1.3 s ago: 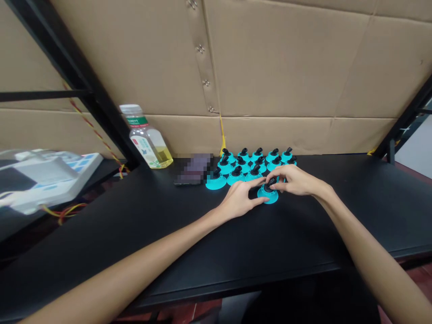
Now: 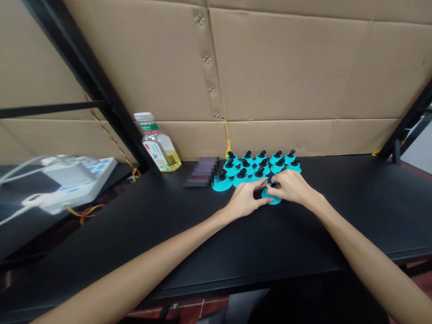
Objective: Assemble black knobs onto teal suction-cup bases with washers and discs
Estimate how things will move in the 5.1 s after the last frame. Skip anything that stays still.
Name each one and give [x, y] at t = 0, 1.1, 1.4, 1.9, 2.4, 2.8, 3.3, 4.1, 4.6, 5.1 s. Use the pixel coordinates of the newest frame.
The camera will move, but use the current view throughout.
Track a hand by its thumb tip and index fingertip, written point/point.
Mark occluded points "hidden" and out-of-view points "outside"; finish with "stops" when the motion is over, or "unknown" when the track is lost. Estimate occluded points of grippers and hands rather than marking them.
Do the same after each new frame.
right hand: [273, 187]/[280, 193] [272, 189]/[273, 190] [269, 186]/[276, 186] [275, 188]/[270, 188] [276, 188]/[267, 185] [277, 189]/[268, 188] [273, 191]/[268, 188] [274, 190]/[275, 191] [274, 190]/[273, 189] [277, 189]/[270, 187]

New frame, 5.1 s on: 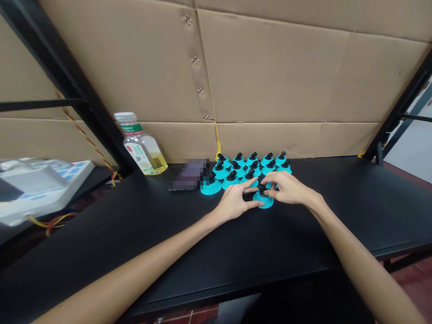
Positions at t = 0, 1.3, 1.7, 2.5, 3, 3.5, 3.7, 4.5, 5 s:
right hand: [267, 191]/[261, 189] [269, 197]/[261, 193] [264, 194]/[262, 191] [263, 186]/[258, 187] [263, 186]/[279, 189] [258, 180]/[283, 192] [263, 189]/[270, 189] [259, 185]/[268, 192] [263, 184]/[273, 188]

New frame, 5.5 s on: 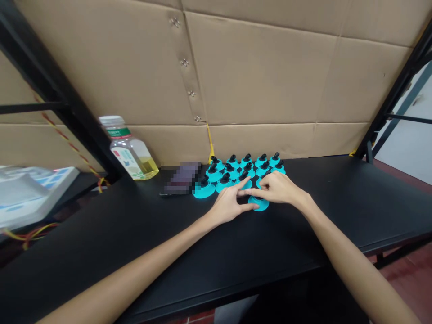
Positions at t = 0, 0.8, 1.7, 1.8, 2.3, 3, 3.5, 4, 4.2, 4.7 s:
right hand: [248, 190]/[273, 194] [256, 188]/[263, 191] [257, 190]/[275, 189] [255, 190]/[275, 190] [251, 188]/[275, 192] [252, 188]/[273, 192] [252, 187]/[272, 191] [252, 185]/[270, 193] stops

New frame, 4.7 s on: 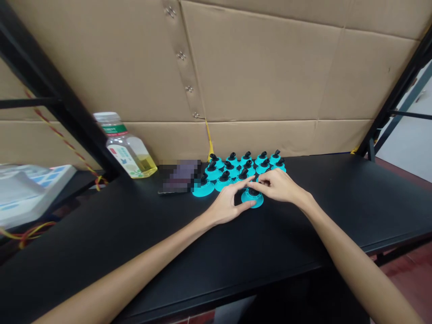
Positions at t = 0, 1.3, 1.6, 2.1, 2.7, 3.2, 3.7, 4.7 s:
teal suction cup with black knob: [252, 197] [253, 192] [252, 194] [252, 194] [251, 193] [251, 193] [252, 193] [290, 169]
left hand: [257, 202]/[257, 177] [260, 199]/[258, 172] [261, 199]/[257, 173] [258, 197]/[256, 171] [260, 195]/[255, 163] [260, 195]/[252, 167] [259, 196]/[254, 171] [257, 203]/[262, 195]
right hand: [250, 184]/[269, 192] [251, 181]/[271, 190] [251, 181]/[267, 191] [251, 179]/[270, 190] [250, 180]/[264, 191] [252, 179]/[265, 190] [251, 179]/[262, 190] [287, 158]/[295, 167]

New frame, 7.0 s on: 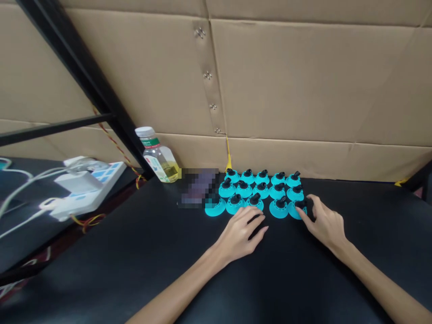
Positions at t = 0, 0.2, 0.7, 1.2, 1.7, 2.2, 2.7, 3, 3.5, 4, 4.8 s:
left hand: [265, 228]/[268, 220] [264, 228]/[268, 220] [256, 230]/[262, 222] [256, 225]/[262, 219] [224, 193]/[226, 184] [229, 197]/[226, 191] [235, 206]/[235, 190] [255, 228]/[257, 215] [260, 222]/[263, 211] [272, 224]/[275, 215] [266, 222]/[268, 215]
right hand: [300, 207]/[309, 197] [299, 209]/[307, 199] [300, 211]/[307, 202] [299, 210]/[306, 201] [301, 208]/[305, 201] stops

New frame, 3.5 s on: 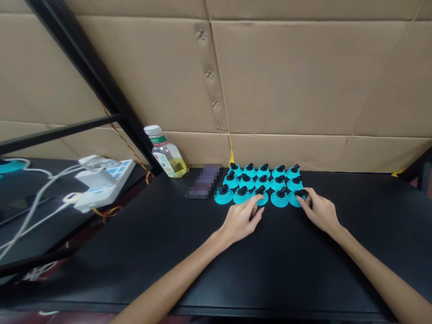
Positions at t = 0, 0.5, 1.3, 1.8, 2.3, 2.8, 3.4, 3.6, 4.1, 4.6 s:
teal suction cup with black knob: [297, 197] [297, 198] [296, 197] [298, 196] [289, 217] [276, 220] stops
left hand: [261, 209]/[263, 200] [272, 211]/[275, 204] [266, 209]/[269, 204] [264, 204]/[266, 192] [291, 232]/[290, 208] [280, 224]/[284, 200] [276, 221]/[280, 195] stops
right hand: [299, 198]/[302, 192] [300, 197]/[302, 192] [297, 198]/[300, 193] [302, 195]/[302, 191] [292, 212]/[290, 210] [277, 212]/[287, 221] stops

